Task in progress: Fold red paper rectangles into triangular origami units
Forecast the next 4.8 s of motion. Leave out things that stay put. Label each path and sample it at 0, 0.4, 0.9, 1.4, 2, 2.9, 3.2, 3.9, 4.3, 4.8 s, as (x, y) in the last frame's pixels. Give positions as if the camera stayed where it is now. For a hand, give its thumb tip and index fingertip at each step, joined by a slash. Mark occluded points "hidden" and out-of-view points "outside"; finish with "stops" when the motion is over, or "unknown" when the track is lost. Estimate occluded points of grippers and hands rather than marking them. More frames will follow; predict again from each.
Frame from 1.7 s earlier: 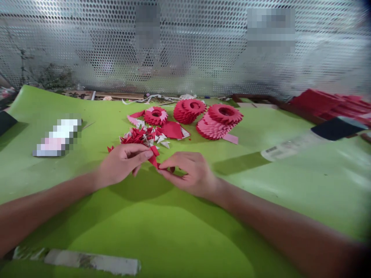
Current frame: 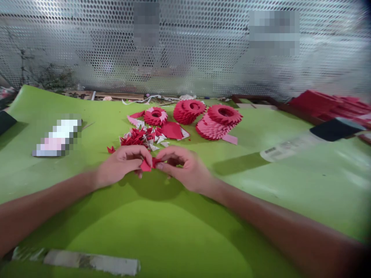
small folded red paper: (148, 164) (155, 160) (156, 162) (156, 160) (160, 166) (157, 165) (156, 165) (156, 165) (153, 166) (153, 162)
left hand: (151, 165)/(150, 167) (156, 163)/(151, 173) (155, 169)/(144, 179) (156, 162)/(146, 171) (148, 161)/(152, 163) (154, 165)/(153, 164) (152, 166)/(150, 171) stops
right hand: (154, 166)/(155, 161) (154, 169)/(153, 154) (153, 168)/(154, 167) (157, 163)/(162, 172) (158, 161)/(161, 167) (157, 170)/(161, 177) (159, 163)/(160, 176) (161, 158)/(159, 174) (156, 162)/(160, 176) (157, 161)/(155, 168)

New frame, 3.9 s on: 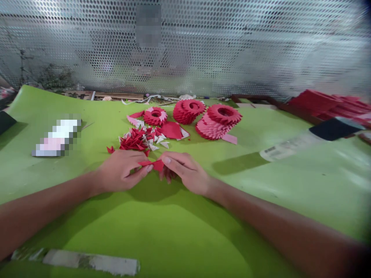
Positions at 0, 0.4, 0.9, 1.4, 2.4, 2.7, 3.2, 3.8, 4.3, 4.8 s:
small folded red paper: (155, 164) (152, 165) (152, 162) (154, 160) (150, 168) (152, 171) (151, 172) (155, 158) stops
left hand: (150, 166)/(147, 172) (151, 166)/(148, 173) (149, 163)/(147, 171) (150, 160)/(153, 162) (147, 161)/(155, 163) (146, 165)/(157, 165) (148, 165)/(156, 162) (144, 160)/(152, 152) (152, 161)/(145, 169) (152, 167)/(150, 170)
right hand: (160, 158)/(159, 174) (155, 162)/(160, 176) (156, 161)/(154, 168) (157, 160)/(159, 170) (154, 168)/(156, 171) (153, 172)/(158, 175) (153, 166)/(159, 175) (159, 154)/(162, 165) (154, 163)/(159, 172) (156, 161)/(163, 172)

